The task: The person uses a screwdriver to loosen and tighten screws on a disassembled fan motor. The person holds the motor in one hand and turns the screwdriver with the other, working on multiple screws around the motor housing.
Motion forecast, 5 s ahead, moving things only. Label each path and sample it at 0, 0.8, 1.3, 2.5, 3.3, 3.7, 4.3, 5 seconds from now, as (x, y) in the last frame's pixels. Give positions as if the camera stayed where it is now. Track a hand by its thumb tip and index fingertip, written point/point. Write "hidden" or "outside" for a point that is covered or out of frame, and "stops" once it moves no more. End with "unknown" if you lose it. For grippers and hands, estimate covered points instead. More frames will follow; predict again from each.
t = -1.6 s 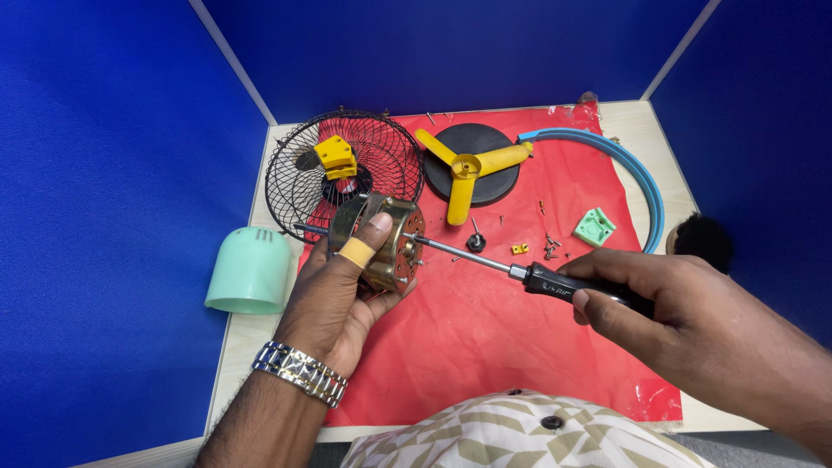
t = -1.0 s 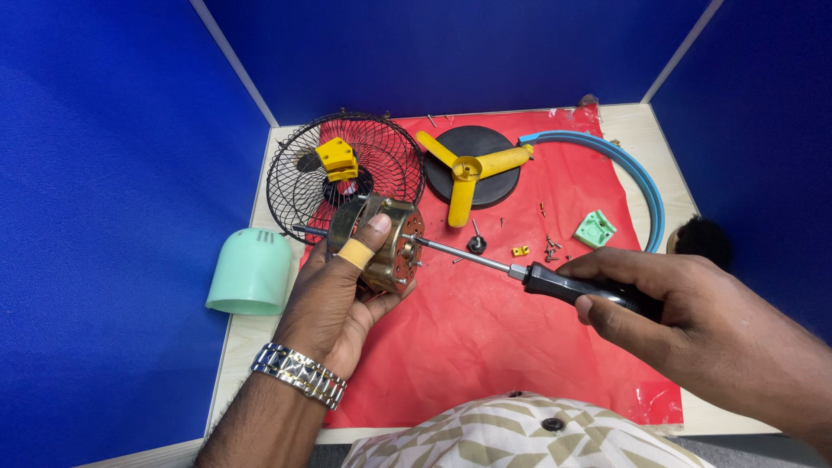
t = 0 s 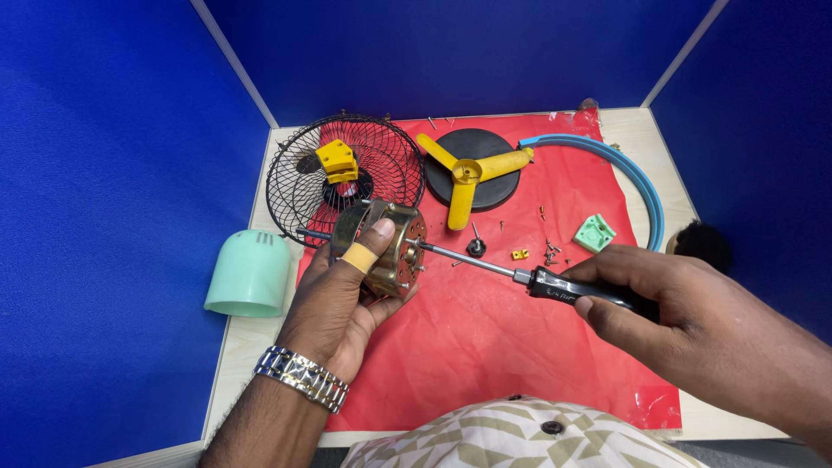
right hand: (587, 310)/(574, 291) (585, 306)/(577, 286) (584, 307)/(582, 295) (583, 308)/(579, 296) (583, 318)/(587, 286) (584, 316)/(580, 278) (576, 325)/(576, 289) (580, 314)/(574, 300)

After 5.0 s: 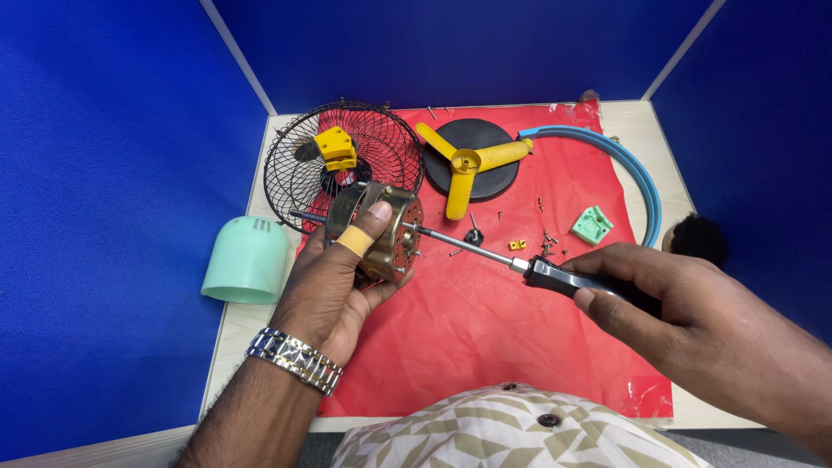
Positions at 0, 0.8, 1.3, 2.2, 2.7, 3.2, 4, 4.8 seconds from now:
brass-colored fan motor: (374, 230) (373, 231) (370, 228) (370, 228) (371, 229) (384, 235) (369, 244) (356, 247)
black-handled screwdriver: (538, 273) (542, 267) (537, 262) (534, 267) (534, 258) (537, 232) (509, 198) (496, 233)
long silver motor screw: (408, 225) (408, 226) (405, 223) (404, 223) (403, 223) (406, 220) (390, 217) (374, 228)
left hand: (381, 212)/(379, 208) (376, 214)/(375, 209) (374, 209)/(372, 204) (374, 208)/(369, 200) (370, 211)/(370, 203) (371, 208)/(386, 211) (348, 217)/(366, 219) (341, 222)/(359, 225)
right hand: (585, 303)/(579, 289) (583, 307)/(577, 272) (574, 296)/(574, 271) (584, 297)/(570, 277) (591, 288)/(587, 263) (614, 220)/(619, 195) (576, 194)/(568, 135) (586, 244)/(583, 234)

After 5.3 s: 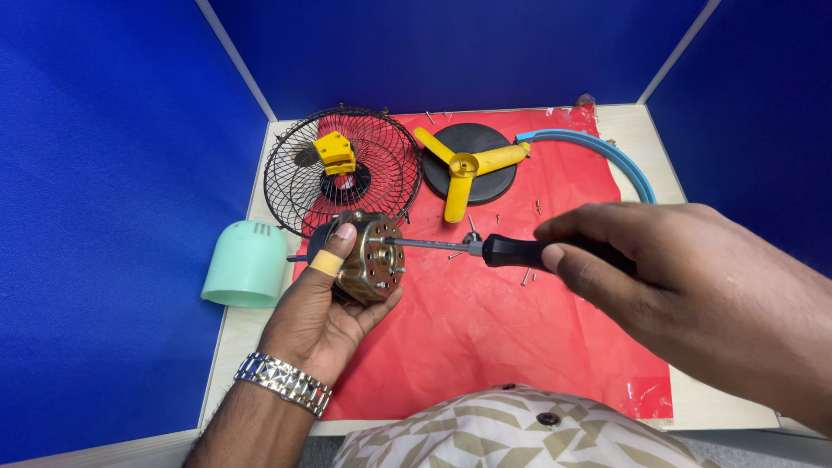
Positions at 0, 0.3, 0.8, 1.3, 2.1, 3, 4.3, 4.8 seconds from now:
black-handled screwdriver: (501, 251) (503, 252) (513, 253) (513, 261) (509, 270) stops
right hand: (567, 271)/(570, 248) (519, 279)/(519, 224) (538, 280)/(527, 232) (559, 298)/(562, 259) (575, 299)/(567, 283) (554, 314)/(557, 275) (559, 302)/(522, 251) (549, 297)/(536, 267)

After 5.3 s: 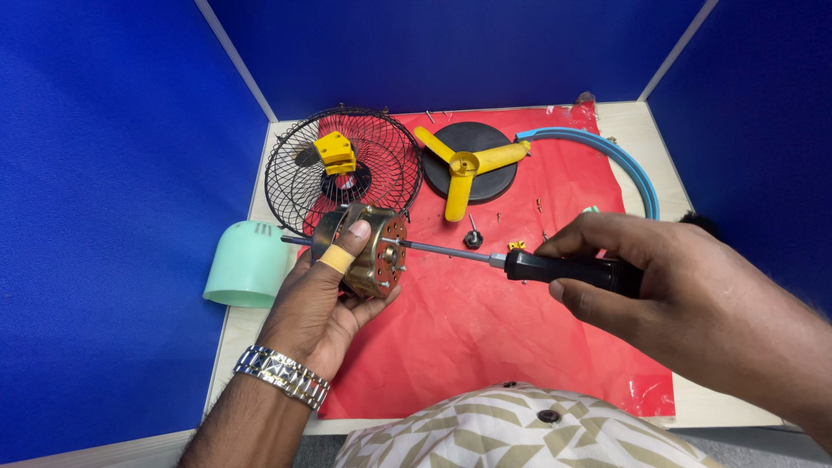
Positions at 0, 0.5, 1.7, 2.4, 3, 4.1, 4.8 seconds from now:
right hand: (555, 293)/(554, 275) (550, 297)/(541, 267) (545, 301)/(540, 260) (559, 305)/(554, 282) (584, 302)/(578, 278) (576, 305)/(576, 287) (575, 307)/(575, 294)

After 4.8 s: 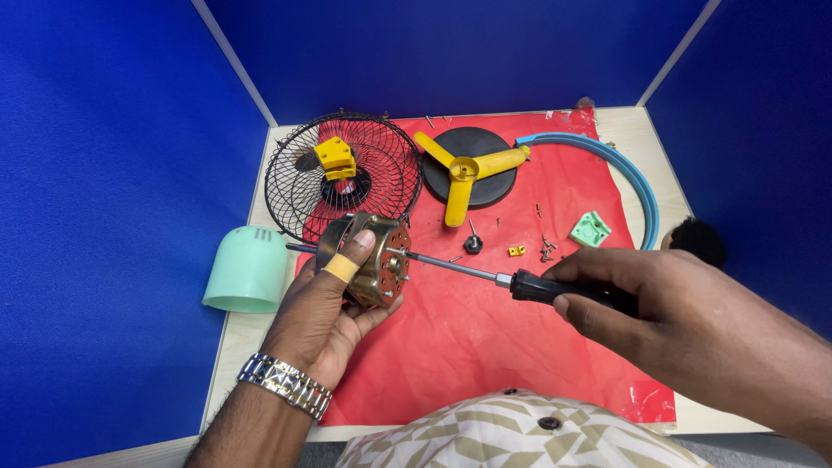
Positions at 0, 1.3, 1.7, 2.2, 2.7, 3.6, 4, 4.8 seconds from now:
right hand: (571, 314)/(571, 300) (559, 310)/(559, 278) (556, 314)/(555, 275) (552, 308)/(546, 268) (564, 313)/(553, 270) (581, 308)/(571, 281) (553, 306)/(548, 261) (583, 301)/(575, 281)

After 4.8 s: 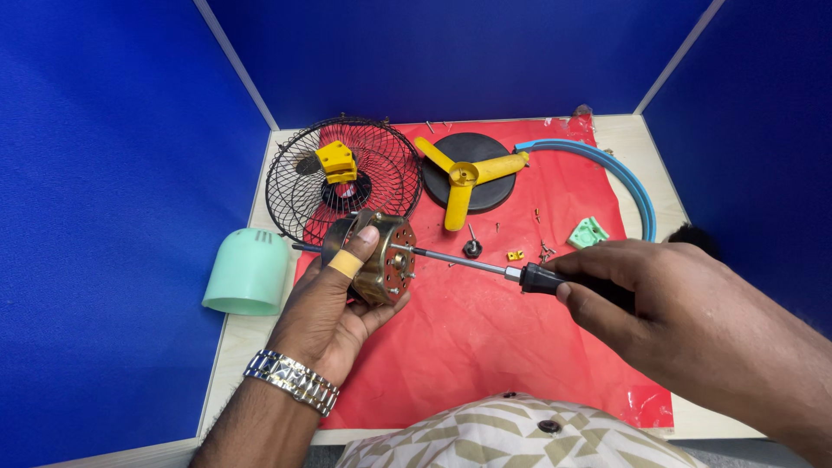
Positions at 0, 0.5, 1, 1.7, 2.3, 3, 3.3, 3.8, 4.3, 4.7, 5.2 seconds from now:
brass-colored fan motor: (369, 256) (370, 258) (377, 259) (428, 259) stops
black-handled screwdriver: (533, 278) (532, 283) (536, 269) (517, 241) (522, 241) (517, 243) (518, 232) (513, 235) (518, 235) stops
long silver motor screw: (403, 248) (403, 248) (405, 246) (471, 265) (472, 262) (470, 259) (470, 260) (467, 257) (471, 259) (475, 261) (469, 256)
left hand: (366, 234)/(376, 232) (367, 237)/(372, 235) (369, 235)/(376, 235) (445, 246)/(423, 248) (444, 245)/(422, 247) (439, 241)/(418, 242) stops
right hand: (582, 302)/(574, 282) (545, 307)/(547, 269) (547, 290)/(542, 272) (480, 267)/(504, 286) (488, 258)/(498, 284) (489, 245)/(487, 281) (476, 263)/(499, 277) (470, 262)/(492, 268) (474, 260)/(490, 274) (476, 269)/(492, 271) (487, 254)/(487, 278)

